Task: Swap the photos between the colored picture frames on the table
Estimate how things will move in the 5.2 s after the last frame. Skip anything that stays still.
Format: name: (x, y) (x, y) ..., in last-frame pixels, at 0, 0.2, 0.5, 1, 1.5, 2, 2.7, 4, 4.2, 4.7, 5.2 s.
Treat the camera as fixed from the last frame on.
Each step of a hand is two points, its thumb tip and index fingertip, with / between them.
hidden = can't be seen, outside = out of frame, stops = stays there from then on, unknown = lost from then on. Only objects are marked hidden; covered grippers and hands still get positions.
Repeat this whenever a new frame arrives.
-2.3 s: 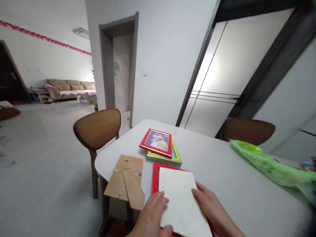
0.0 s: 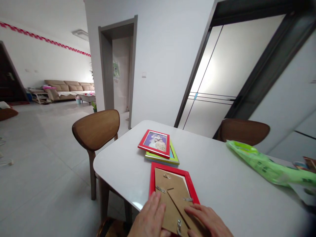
red picture frame: (175, 201) (175, 201) (175, 201) (175, 201) (175, 201) (175, 201) (175, 201) (175, 201) (175, 201) (175, 198) (213, 179)
left hand: (160, 231)/(164, 205) (171, 232)/(168, 205) (174, 235)/(168, 204) outside/(170, 209) outside/(169, 209) outside/(168, 213) outside/(163, 221) outside/(163, 221) outside/(163, 220) (176, 229)/(177, 220) (219, 211)/(202, 180)

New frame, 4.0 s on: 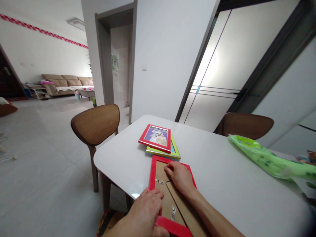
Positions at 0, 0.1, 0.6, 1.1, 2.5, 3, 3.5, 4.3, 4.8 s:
red picture frame: (173, 192) (173, 192) (176, 192) (219, 174) (228, 185) stops
brown backing board with stand: (170, 192) (170, 192) (178, 193) hidden hidden hidden hidden hidden hidden
couple photo with white back: hidden hidden hidden (226, 176) (228, 184) stops
red picture frame: (157, 137) (157, 137) (157, 137) (157, 137) (157, 135) (171, 166) (171, 199) (166, 198) (166, 197)
brown backing board with stand: hidden hidden hidden hidden hidden hidden (172, 199) (167, 197) (165, 195)
purple wedding photo: (157, 136) (157, 136) (157, 136) (157, 136) (156, 134) (172, 166) hidden hidden hidden
left hand: outside/(165, 215) outside/(164, 214) (177, 222)/(179, 214) (224, 207)/(206, 176) (156, 151)/(156, 151) (167, 174)/(166, 165) (178, 232)/(188, 221) (170, 236)/(174, 208) (154, 232)/(155, 195)
right hand: (167, 167)/(167, 169) (168, 164)/(169, 167) (195, 171)/(192, 170) unknown

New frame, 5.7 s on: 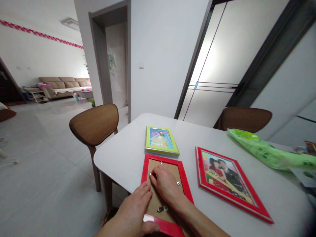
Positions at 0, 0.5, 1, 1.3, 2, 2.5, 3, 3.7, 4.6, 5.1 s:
red picture frame: (165, 193) (165, 193) (171, 194) (173, 199) (180, 195) (180, 193) (175, 193) (172, 188) stops
brown backing board with stand: (164, 192) (164, 192) (171, 187) (158, 180) (132, 177) (120, 174) stops
purple wedding photo: hidden hidden hidden hidden (178, 193) (164, 171) (141, 183) (143, 180) (180, 186) (174, 185)
left hand: (156, 232)/(153, 193) (155, 234)/(152, 192) (161, 212)/(156, 177) (145, 173)/(145, 170) (133, 181)/(132, 167) (161, 195)/(167, 171) (125, 193)/(127, 177) (140, 211)/(151, 185) (163, 217)/(161, 186) outside/(169, 200)
right hand: (153, 175)/(153, 177) (163, 169)/(161, 163) (178, 191)/(172, 178) (175, 179)/(172, 168) (200, 185)/(199, 172) (193, 182)/(197, 168) (193, 186)/(195, 176) (154, 175)/(151, 166) (188, 177)/(180, 165) (181, 172)/(175, 167)

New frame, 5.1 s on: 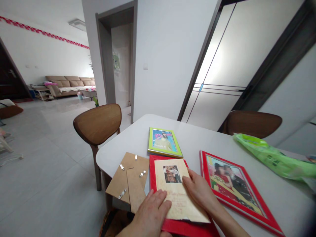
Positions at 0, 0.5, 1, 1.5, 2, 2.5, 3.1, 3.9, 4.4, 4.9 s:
brown backing board with stand: (129, 179) (129, 178) (134, 175) (175, 191) (172, 188) stops
left hand: outside/(171, 204) (138, 224)/(149, 190) (122, 194)/(125, 178) (171, 223)/(170, 203) outside/(172, 208) (166, 236)/(165, 207) (161, 232)/(161, 211) (160, 232)/(157, 213) stops
right hand: (185, 176)/(178, 171) (181, 178)/(182, 169) (141, 198)/(139, 178) (195, 216)/(186, 198) (189, 195)/(183, 187) (187, 189)/(185, 186) (177, 227)/(167, 212) (158, 180)/(153, 178) (156, 175)/(155, 179) (168, 163)/(169, 167)

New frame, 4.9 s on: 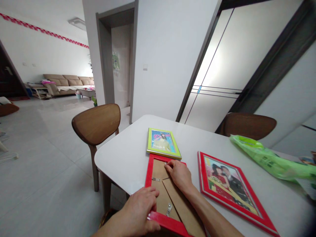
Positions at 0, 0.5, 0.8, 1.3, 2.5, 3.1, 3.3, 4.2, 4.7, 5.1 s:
red picture frame: (170, 191) (172, 191) (182, 184) (235, 178) (234, 185) stops
brown backing board with stand: (169, 190) (171, 190) (181, 183) hidden hidden hidden hidden hidden hidden hidden
purple wedding photo: hidden hidden hidden (239, 178) (234, 184) stops
lime green picture frame: (163, 143) (163, 143) (163, 143) (163, 143) (162, 143) (178, 161) (175, 191) (165, 195) stops
brown backing board with stand: hidden hidden hidden hidden hidden hidden (176, 190) (165, 192) stops
left hand: (160, 233)/(158, 213) outside/(171, 207) (183, 228)/(179, 213) (225, 184)/(210, 156) (155, 153)/(156, 152) (172, 192)/(173, 171) (177, 226)/(187, 210) outside/(175, 218) outside/(157, 218) outside/(156, 216)
right hand: (167, 164)/(168, 167) (174, 164)/(172, 165) (208, 186)/(200, 178) (249, 183)/(248, 174) (162, 158)/(159, 154) (192, 166)/(189, 151) (201, 182)/(201, 170) (178, 209)/(170, 196) (163, 210)/(161, 214) (150, 185)/(149, 186)

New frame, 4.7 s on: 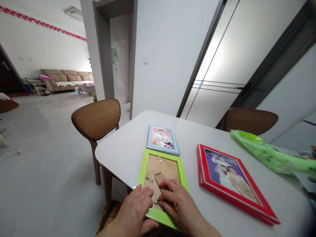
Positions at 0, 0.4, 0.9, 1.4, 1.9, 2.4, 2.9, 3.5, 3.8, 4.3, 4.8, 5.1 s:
lime green picture frame: (164, 184) (164, 184) (164, 184) (164, 184) (170, 184) (170, 189) stops
brown backing board with stand: (163, 183) (163, 183) (163, 183) (163, 183) (169, 183) (155, 179) (125, 168) (118, 167) stops
blue photo of woman in gown: hidden hidden hidden hidden hidden (175, 180) (169, 184) (170, 182) (141, 169) (141, 176) (141, 174) (150, 159)
left hand: (157, 228)/(156, 209) (157, 228)/(155, 207) (161, 228)/(158, 205) (161, 228)/(158, 207) (155, 202)/(155, 181) (141, 170)/(136, 160) (114, 163)/(113, 158) (180, 216)/(190, 192) (132, 177)/(133, 160) (124, 184)/(125, 171) (134, 198)/(148, 179) (143, 173)/(147, 161)
right hand: (162, 201)/(160, 205) (149, 178)/(148, 179) (162, 160)/(161, 161) (171, 176)/(170, 174) (177, 194)/(171, 179) (174, 185)/(171, 175) (191, 187)/(191, 173) (191, 180)/(195, 166) (189, 183)/(192, 171) (188, 186)/(188, 177) (151, 168)/(147, 162) (163, 162)/(159, 158)

